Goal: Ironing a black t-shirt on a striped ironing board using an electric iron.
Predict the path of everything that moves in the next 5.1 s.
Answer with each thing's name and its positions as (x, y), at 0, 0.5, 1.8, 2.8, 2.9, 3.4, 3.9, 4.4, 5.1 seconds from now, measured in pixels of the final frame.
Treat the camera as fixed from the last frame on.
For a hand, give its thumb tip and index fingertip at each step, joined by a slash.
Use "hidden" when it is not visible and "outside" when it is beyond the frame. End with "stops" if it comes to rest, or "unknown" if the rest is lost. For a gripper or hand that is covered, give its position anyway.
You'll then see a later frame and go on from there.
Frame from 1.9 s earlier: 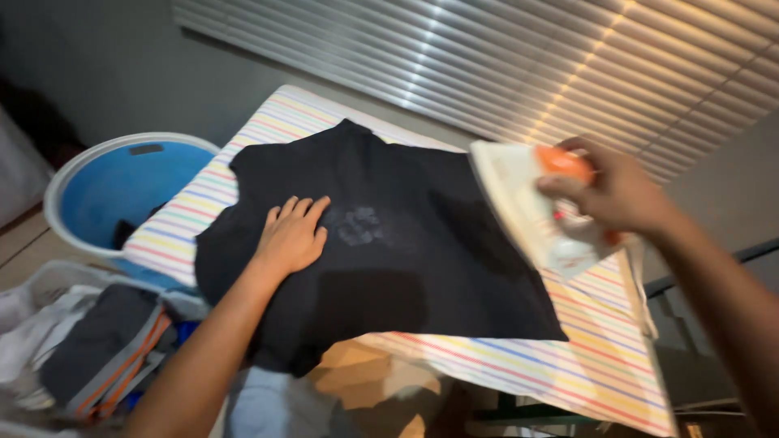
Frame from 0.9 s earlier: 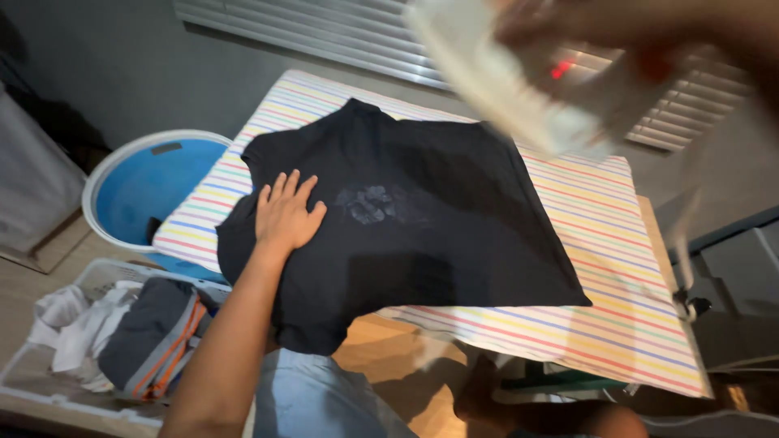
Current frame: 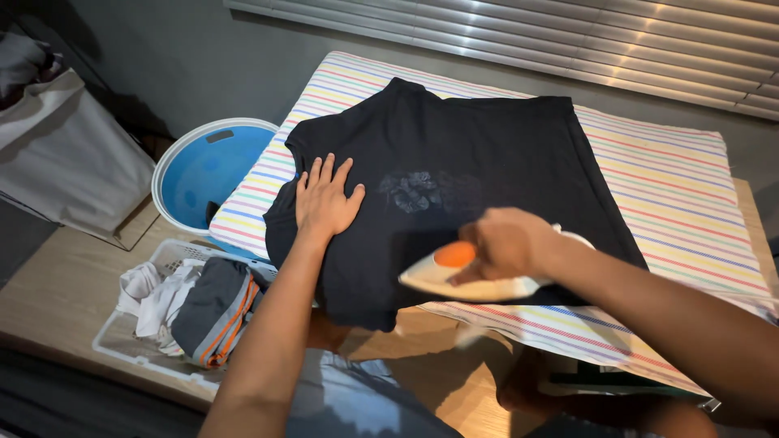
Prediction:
white and orange electric iron: (475, 273) (498, 263) (514, 215) (624, 250) (627, 256) (635, 266) (703, 228) (606, 197) (509, 154)
black t-shirt: (438, 201) (438, 201) (426, 199) (428, 201) (430, 200) (428, 202) (460, 205) (460, 205) (431, 212)
left hand: (360, 187)/(347, 158) (361, 183)/(347, 154) (263, 212)/(241, 214) (262, 213)/(239, 221) (261, 212)/(238, 219) (264, 212)/(239, 217) (502, 268)/(500, 225) (524, 320)/(538, 291) (443, 101)/(435, 94)
right hand: (453, 286)/(474, 251) (475, 272)/(504, 247) (485, 212)/(515, 191) (588, 232)/(631, 243) (597, 232)/(643, 235) (620, 266)/(653, 229) (676, 200)/(723, 212) (578, 183)/(619, 176) (483, 136)/(515, 135)

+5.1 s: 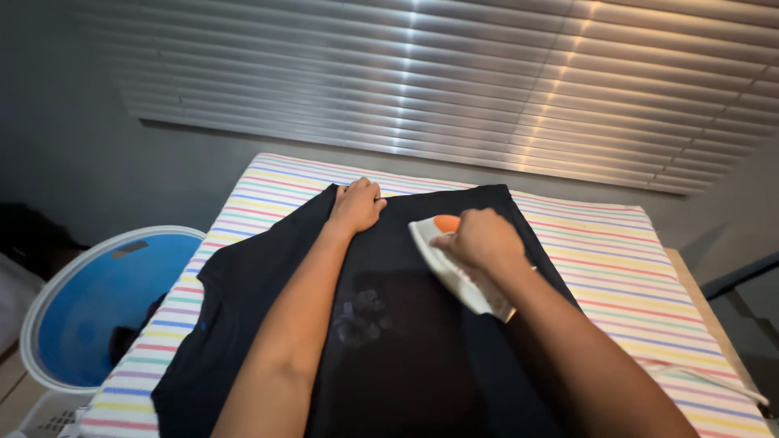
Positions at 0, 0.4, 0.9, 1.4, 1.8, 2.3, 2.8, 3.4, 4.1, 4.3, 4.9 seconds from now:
white and orange electric iron: (460, 264) (473, 256) (496, 304) (533, 239) (513, 228) (432, 224) (528, 218) (503, 221) (426, 248) (494, 236) (584, 349)
left hand: (385, 203)/(377, 197) (381, 194)/(373, 190) (380, 196)/(372, 192) (378, 195)/(370, 192) (369, 197)/(353, 202) (339, 197)/(330, 193) (335, 200)/(325, 200) (336, 200)/(326, 200) (335, 199)/(328, 192) (340, 198)/(332, 191) (490, 243)/(501, 225)
right hand: (430, 249)/(463, 242) (443, 246)/(481, 238) (465, 298)/(498, 280) (507, 230)/(546, 217) (491, 224)/(518, 218) (408, 226)/(432, 204) (497, 197)/(535, 200) (481, 215)/(505, 202) (396, 241)/(436, 231) (461, 217)/(502, 218) (560, 311)/(600, 323)

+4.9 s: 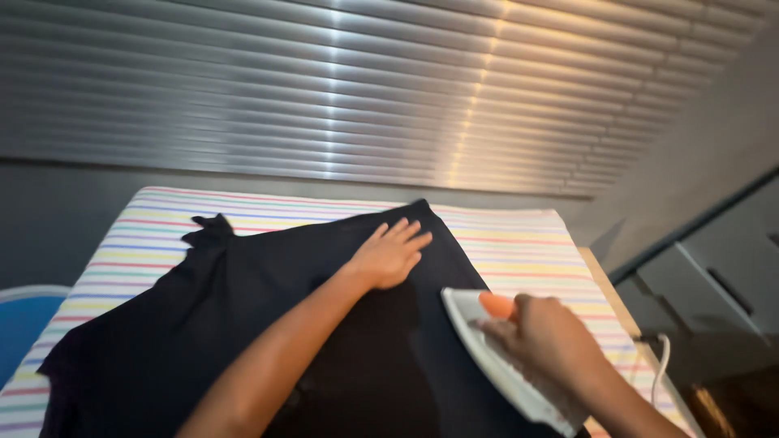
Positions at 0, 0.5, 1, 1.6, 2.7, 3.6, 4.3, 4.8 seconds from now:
white and orange electric iron: (509, 356) (544, 358) (529, 333) (604, 414) (522, 376) (453, 302) outside (508, 386)
left hand: (416, 257)/(426, 236) (429, 242)/(433, 219) (408, 250)/(407, 224) (445, 391)/(430, 333) (259, 434)/(241, 379) (225, 363)/(192, 324) (230, 364)/(199, 325) (232, 361)/(199, 322)
right hand: (484, 322)/(522, 327) (510, 331)/(546, 324) (508, 317)/(538, 303) (570, 385)/(605, 403) (494, 365)/(523, 346) (421, 276)/(450, 265) outside/(475, 424) (480, 385)/(507, 355)

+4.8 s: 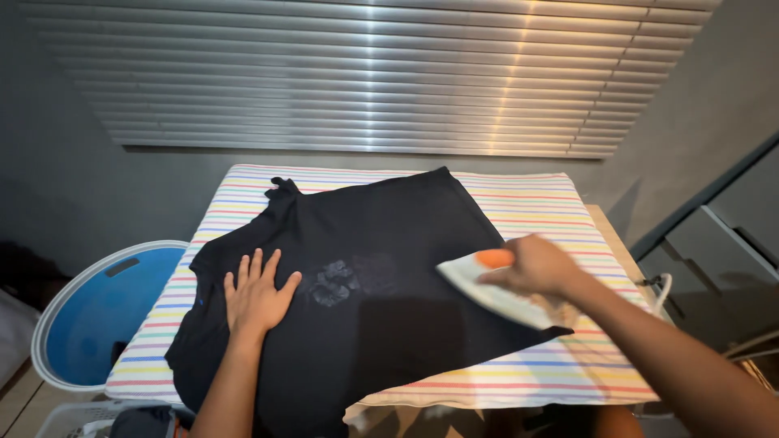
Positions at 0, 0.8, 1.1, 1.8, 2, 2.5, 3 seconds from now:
white and orange electric iron: (503, 288) (402, 233) (426, 212) (396, 205) (444, 192) (408, 248) (497, 254)
right hand: (479, 284)/(504, 270) (381, 238)/(401, 218) (399, 203)/(426, 195) (370, 196)/(396, 186) (420, 178)/(446, 170) (378, 244)/(414, 233) (468, 232)/(499, 233)

